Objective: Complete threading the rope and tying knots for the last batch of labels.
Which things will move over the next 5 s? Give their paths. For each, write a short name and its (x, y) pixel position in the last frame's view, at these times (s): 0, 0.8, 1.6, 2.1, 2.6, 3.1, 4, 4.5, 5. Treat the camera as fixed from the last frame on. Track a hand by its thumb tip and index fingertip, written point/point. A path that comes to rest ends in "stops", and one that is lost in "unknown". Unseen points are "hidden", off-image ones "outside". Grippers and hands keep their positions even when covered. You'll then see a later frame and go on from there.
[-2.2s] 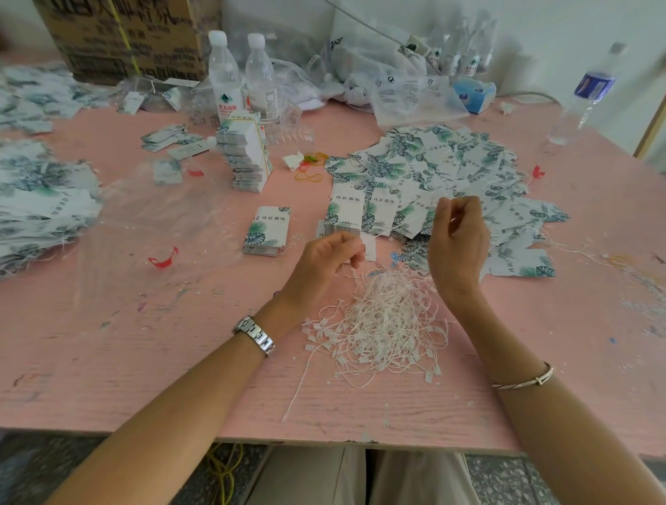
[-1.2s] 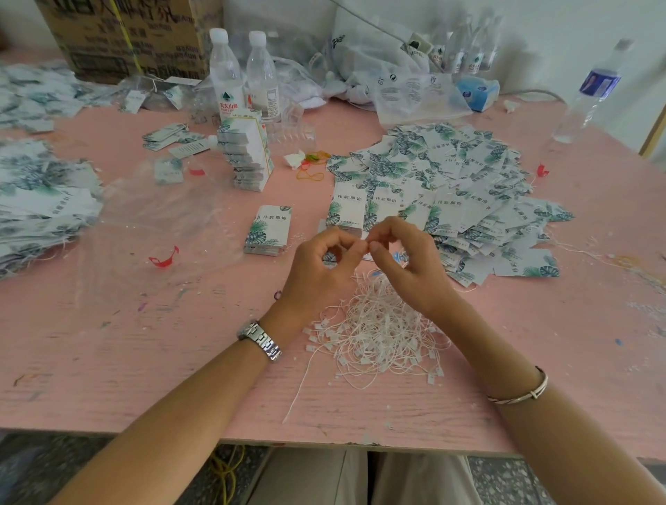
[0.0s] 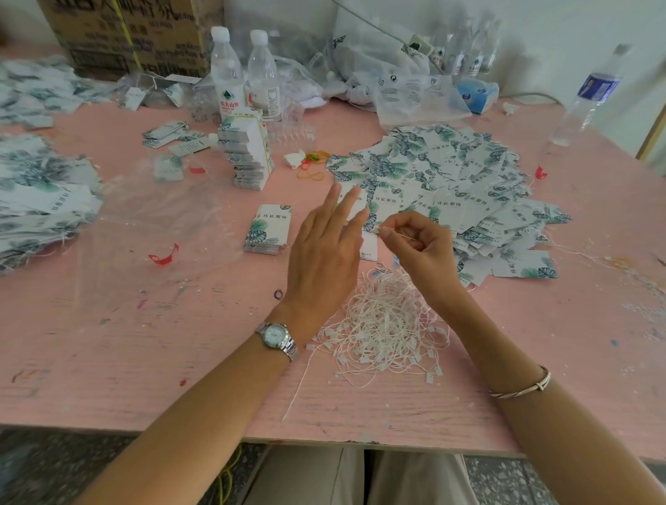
white tag string: (377, 232) (370, 234) (377, 227) (394, 222) (396, 219) (374, 237) (380, 228) hidden hidden
white leaf-print paper label: (351, 202) (349, 203) (356, 204) (372, 212) (383, 229) (359, 249) (364, 269) stops
left hand: (356, 233)/(362, 206) (348, 231)/(351, 222) (351, 213)/(354, 211) (372, 236)/(373, 235) (379, 236)/(365, 202) (344, 218)/(338, 213) (354, 231)/(361, 231) (361, 237)/(364, 238) (369, 236)/(364, 235)
right hand: (381, 227)/(382, 231) (376, 231)/(375, 234) (381, 224)/(380, 227) (400, 214)/(400, 218) (398, 219)/(400, 221) (375, 238)/(373, 237) (379, 232)/(377, 232) (377, 238)/(371, 233) (380, 241)/(373, 237)

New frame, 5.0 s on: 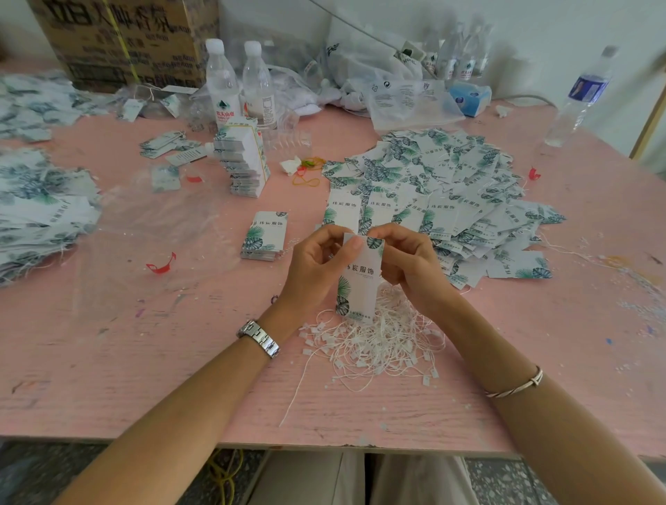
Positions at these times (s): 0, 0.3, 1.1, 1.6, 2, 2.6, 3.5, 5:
white leaf-print paper label: (360, 277) (360, 278) (362, 282) (361, 283) (359, 286) (360, 287) (365, 275) (379, 277)
white leaf-print paper label: (264, 232) (264, 232) (264, 232) (264, 232) (274, 222) (269, 227) (353, 223) (370, 247)
left hand: (363, 241)/(358, 239) (363, 239)/(355, 231) (355, 242)/(353, 241) (356, 242)/(350, 243) (299, 234)/(284, 220) (280, 244)/(270, 255) (342, 230)/(335, 243) (367, 255)/(356, 268)
right hand: (374, 246)/(367, 242) (373, 245)/(367, 243) (369, 235)/(356, 228) (364, 244)/(363, 247) (362, 247)/(364, 251) (362, 247)/(365, 251) (374, 230)/(373, 239) (386, 230)/(383, 233)

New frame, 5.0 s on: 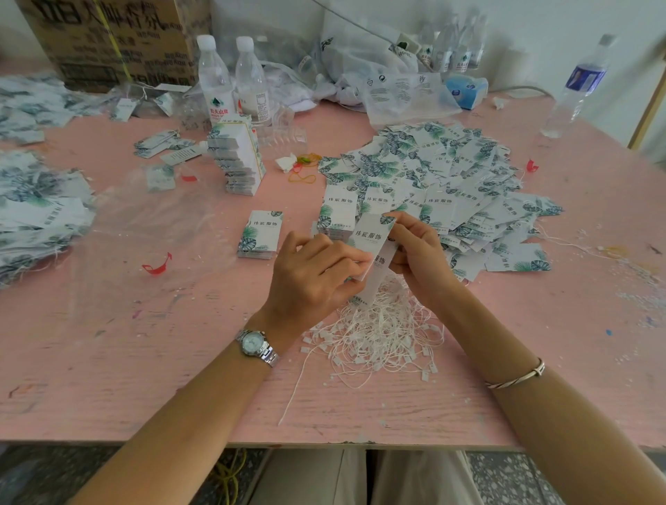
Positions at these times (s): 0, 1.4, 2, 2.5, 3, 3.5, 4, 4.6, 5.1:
white tag string: hidden (359, 237) (362, 240) (353, 231) (354, 251) (358, 236) (359, 236) (359, 236) (359, 246)
white leaf-print paper label: (377, 273) (357, 286) (357, 280) (362, 271) (358, 278) (350, 284) (350, 284) (351, 286) (350, 290)
white leaf-print paper label: (366, 243) (348, 266) (342, 266) (346, 261) (353, 264) (345, 274) hidden hidden hidden
left hand: (364, 251)/(353, 264) (356, 238)/(350, 235) (326, 234)/(324, 239) (306, 216)/(307, 213) (343, 232)/(349, 220) (350, 239)/(349, 233) (354, 241)/(353, 235) (358, 244)/(356, 243) (361, 251)/(355, 252)
right hand: (383, 226)/(380, 228) (362, 242)/(359, 249) (392, 235)/(390, 231) (395, 226)/(391, 221) (385, 220)/(376, 207) (369, 233)/(365, 230) (368, 234)/(363, 234) (364, 238)/(363, 242) (362, 247)/(361, 250)

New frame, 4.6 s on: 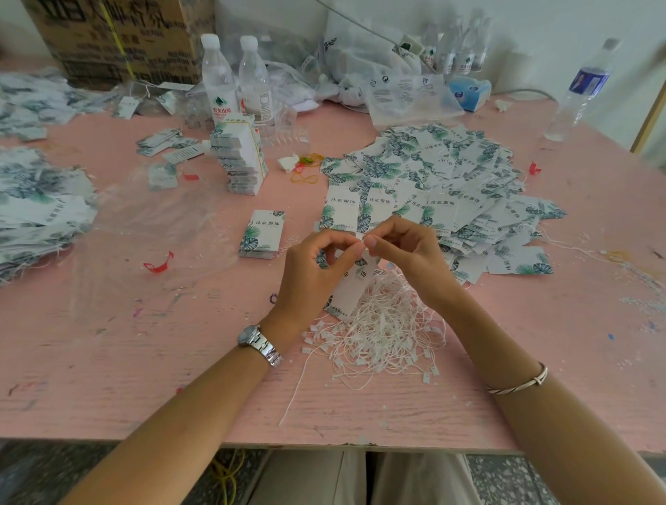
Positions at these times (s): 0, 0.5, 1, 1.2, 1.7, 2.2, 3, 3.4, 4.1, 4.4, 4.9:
white tag string: (361, 237) (362, 247) (372, 247) (378, 245) (392, 236) (397, 224) hidden hidden hidden hidden hidden
white leaf-print paper label: (353, 287) (354, 291) (353, 292) (351, 290) (360, 285) (364, 283) (340, 237) (392, 194) (465, 204) (457, 206) (457, 206)
left hand: (360, 245)/(358, 244) (364, 252)/(357, 253) (370, 250)/(351, 241) (370, 249)/(352, 243) (357, 244)/(370, 233) (363, 252)/(370, 235) (319, 217)/(314, 219) (316, 218)/(326, 230) (330, 227)/(342, 248) (345, 232)/(350, 250) (360, 266)/(346, 265)
right hand: (366, 239)/(366, 243) (364, 248)/(364, 252) (374, 249)/(374, 252) (379, 243)/(382, 251) (397, 225)/(403, 235) (405, 213)/(414, 222) (357, 252)/(365, 229) (413, 213)/(407, 209) (451, 215)/(461, 224) (442, 207)/(450, 198) (374, 251)/(375, 247)

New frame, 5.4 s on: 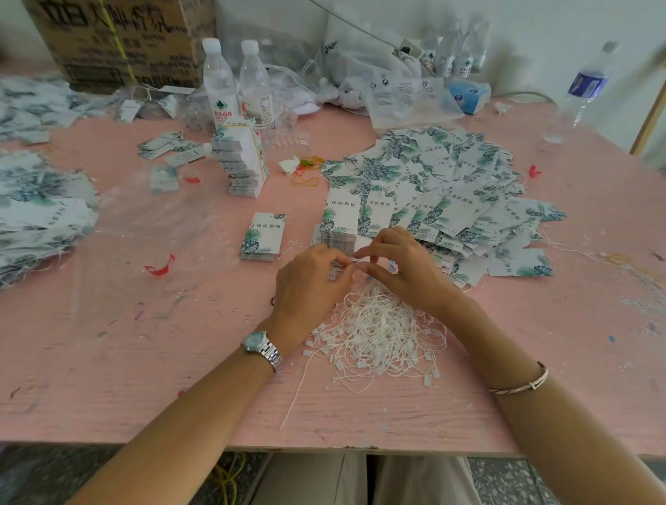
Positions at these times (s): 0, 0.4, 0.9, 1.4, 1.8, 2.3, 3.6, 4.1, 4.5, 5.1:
white tag string: (356, 264) (363, 252) (381, 243) (408, 230) (384, 238) (353, 249) (381, 235) (385, 224) (365, 244) (375, 229)
white leaf-print paper label: (341, 210) (341, 210) (341, 210) (341, 210) (341, 210) (341, 210) (359, 222) (375, 237) (356, 261) (356, 267)
left hand: (355, 263)/(349, 263) (362, 257)/(359, 260) (371, 258)/(373, 258) (359, 243)/(365, 255) (342, 232)/(353, 249) (348, 241)/(351, 259) (336, 226)/(334, 232) (368, 252)/(359, 256) (336, 229)/(326, 208) (341, 230)/(336, 226)
right hand: (359, 265)/(356, 256) (368, 248)/(365, 242) (388, 225)/(387, 231) (468, 214)/(464, 219) (415, 234)/(422, 237) (356, 251)/(355, 252) (386, 220)/(386, 231) (388, 220)/(390, 225) (370, 241)/(365, 242) (381, 225)/(383, 230)

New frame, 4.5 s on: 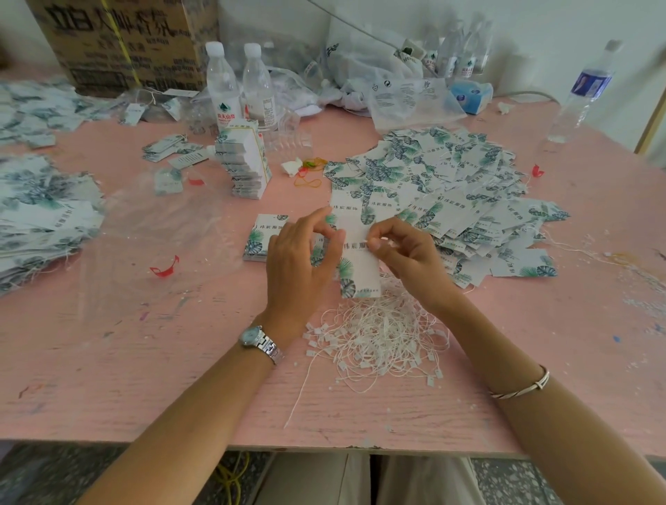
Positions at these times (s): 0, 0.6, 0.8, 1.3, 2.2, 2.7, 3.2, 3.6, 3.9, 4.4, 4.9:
white tag string: (367, 245) (378, 230) (379, 230) hidden hidden hidden hidden hidden hidden hidden hidden
white leaf-print paper label: (359, 261) (359, 267) (365, 271) (368, 278) (362, 284) (368, 285) (371, 285) (370, 285) (371, 287) (374, 282) (380, 283)
white leaf-print paper label: (263, 234) (263, 234) (263, 234) (263, 234) (263, 234) (263, 234) (270, 231) (273, 232) (274, 227) (340, 221) (367, 242)
left hand: (339, 230)/(329, 209) (344, 231)/(339, 227) (351, 234)/(346, 230) (359, 237)/(356, 233) (358, 244)/(356, 237) (356, 244)/(354, 238) (290, 229)/(252, 215) (289, 242)/(271, 238) (281, 230)/(274, 230) (328, 223)/(322, 233) (360, 246)/(354, 248)
right hand: (372, 242)/(367, 243) (384, 226)/(386, 231) (384, 226)/(385, 231) (380, 247)/(371, 241) (371, 247)/(369, 248) (367, 242)/(368, 247) (370, 240)/(374, 250) (371, 242)/(374, 249) (370, 242)/(374, 250) (373, 235)/(374, 240) (385, 234)/(382, 229)

